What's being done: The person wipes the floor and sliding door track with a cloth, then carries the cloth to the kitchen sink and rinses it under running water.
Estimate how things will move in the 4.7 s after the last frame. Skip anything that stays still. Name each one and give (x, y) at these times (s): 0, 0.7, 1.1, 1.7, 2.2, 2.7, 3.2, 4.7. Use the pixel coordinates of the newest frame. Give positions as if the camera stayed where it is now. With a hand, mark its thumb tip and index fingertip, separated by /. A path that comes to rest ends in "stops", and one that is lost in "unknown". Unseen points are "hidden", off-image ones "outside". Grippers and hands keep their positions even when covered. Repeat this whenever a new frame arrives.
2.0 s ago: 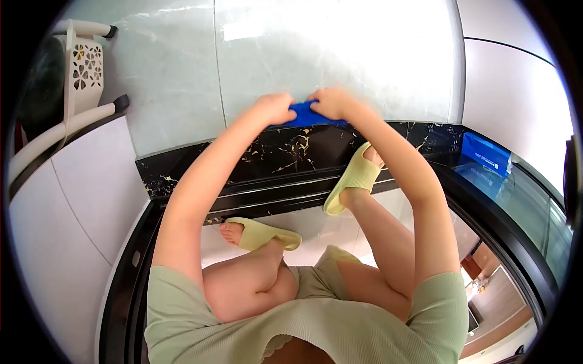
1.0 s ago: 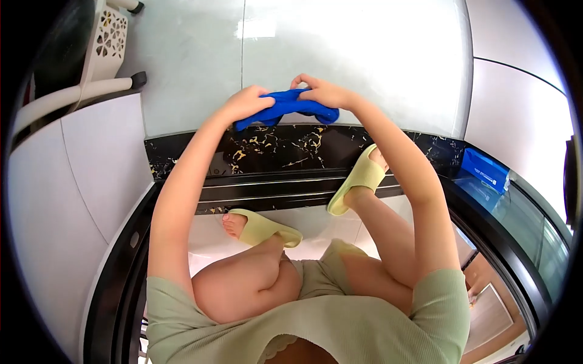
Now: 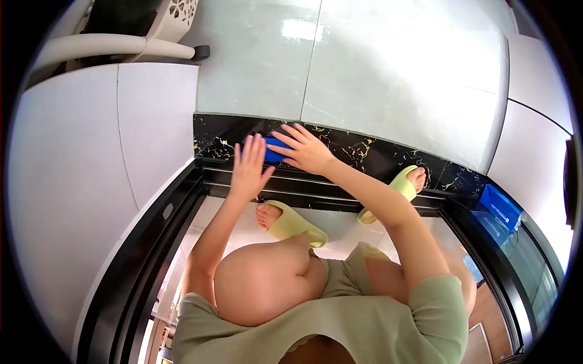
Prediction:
blue cloth with dark trim: (272, 149) (258, 148) (250, 148) (239, 134) (284, 156) (327, 164) (390, 167) (401, 172)
left hand: (272, 167)/(261, 139) (262, 161)/(244, 134) (262, 163)/(236, 137) (242, 139)/(223, 122) (290, 170)/(271, 142) (305, 180)/(319, 162) (370, 182)/(388, 167) (385, 196)/(398, 171)
right hand: (285, 161)/(270, 145) (273, 158)/(253, 145) (263, 158)/(244, 146) (252, 149)/(238, 135) (295, 170)/(279, 155) (340, 174)/(327, 165) (400, 175)/(391, 167) (410, 179)/(405, 172)

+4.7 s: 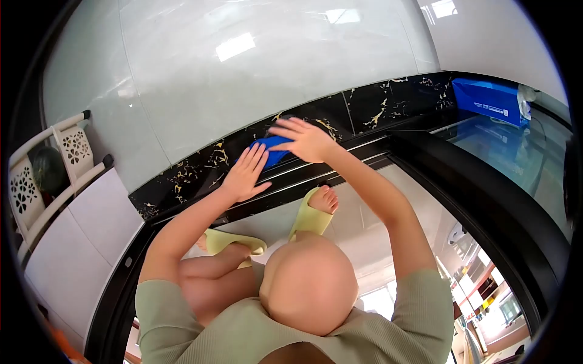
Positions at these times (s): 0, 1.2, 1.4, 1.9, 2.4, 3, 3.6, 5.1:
blue cloth with dark trim: (271, 149) (380, 90) (391, 88) (399, 84) (303, 118) (223, 150) (197, 175) (173, 221)
left hand: (269, 184)/(265, 151) (388, 112)/(387, 92) (397, 108)/(398, 89) (410, 107)/(406, 89) (321, 136)/(310, 114) (234, 158)/(217, 145) (193, 185)/(192, 175) (177, 229)/(170, 222)
right hand: (291, 149)/(274, 147) (366, 100)/(387, 95) (376, 93)/(398, 92) (382, 95)/(399, 92) (305, 134)/(312, 119) (237, 160)/(230, 146) (215, 179)/(201, 172) (187, 219)/(178, 218)

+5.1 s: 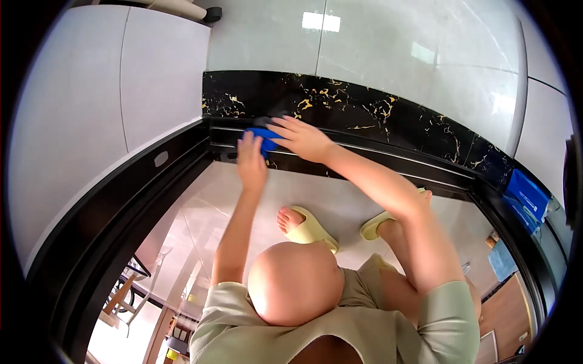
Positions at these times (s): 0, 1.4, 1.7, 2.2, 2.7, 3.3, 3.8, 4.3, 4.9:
blue cloth with dark trim: (263, 138) (246, 147) (332, 157) (289, 150) (349, 158) (391, 165) (363, 160) (422, 171) (446, 178)
left hand: (257, 151)/(258, 136) (249, 159)/(244, 143) (324, 178)/(329, 158) (287, 171)/(288, 147) (332, 176)/(346, 159) (378, 188)/(390, 168) (346, 179)/(361, 162) (408, 188)/(421, 173) (433, 197)/(447, 180)
right hand: (287, 146)/(273, 138) (264, 163)/(256, 148) (343, 173)/(336, 159) (310, 165)/(302, 152) (367, 172)/(357, 162) (405, 179)/(396, 171) (379, 174)/(371, 167) (430, 184)/(428, 179) (452, 186)/(449, 184)

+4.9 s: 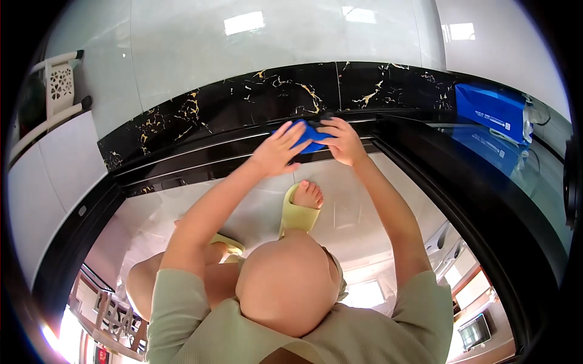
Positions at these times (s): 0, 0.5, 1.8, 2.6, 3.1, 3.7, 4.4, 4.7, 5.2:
blue cloth with dark trim: (308, 136) (273, 142) (334, 134) (289, 135) (331, 134) (206, 158) (162, 153) (127, 160) hidden
left hand: (299, 166)/(309, 139) (264, 171)/(274, 145) (319, 160)/(331, 137) (276, 165)/(285, 147) (317, 151)/(330, 141) (199, 176)/(210, 168) (147, 162)/(152, 151) (98, 160)/(107, 136) unknown
right hand: (326, 143)/(315, 142) (292, 145)/(284, 145) (340, 136)/(351, 119) (294, 140)/(293, 119) (345, 135)/(337, 117) (216, 156)/(201, 146) (164, 136)/(167, 143) (135, 128)/(131, 147) unknown

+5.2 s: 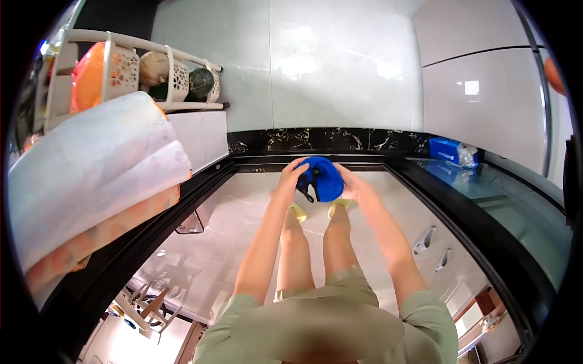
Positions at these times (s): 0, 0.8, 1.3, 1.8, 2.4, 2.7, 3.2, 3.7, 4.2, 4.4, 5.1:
blue cloth with dark trim: (320, 178) (325, 63) hidden hidden hidden hidden hidden hidden hidden hidden hidden
left hand: (307, 165)/(310, 158) (227, 54)/(247, 40) unknown
right hand: (328, 165)/(317, 170) outside/(298, 25) unknown

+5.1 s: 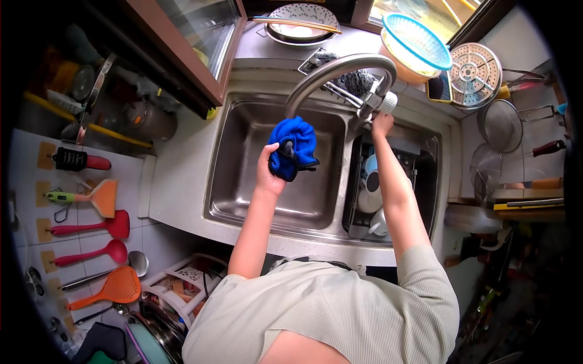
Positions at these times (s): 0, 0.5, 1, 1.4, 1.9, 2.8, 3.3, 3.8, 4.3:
blue cloth with dark trim: (293, 147) (297, 142) (295, 144) (295, 150) (289, 157) (282, 156) (288, 149) (286, 156) (282, 156)
left hand: (275, 144)/(282, 137) (280, 138)/(287, 131) (285, 136)/(289, 131) (277, 136)/(286, 134) (284, 160)/(285, 152) (267, 125)/(272, 135) (285, 143)/(296, 140) (252, 132)/(265, 125) (236, 137)/(235, 130)
right hand: (381, 110)/(378, 112) (386, 107)/(380, 110) (383, 106)/(379, 110) (379, 118)/(382, 116) (289, 131)/(288, 128) (298, 149)/(294, 152) (290, 128)/(298, 137) (301, 140)/(303, 141) (308, 142)/(309, 134)

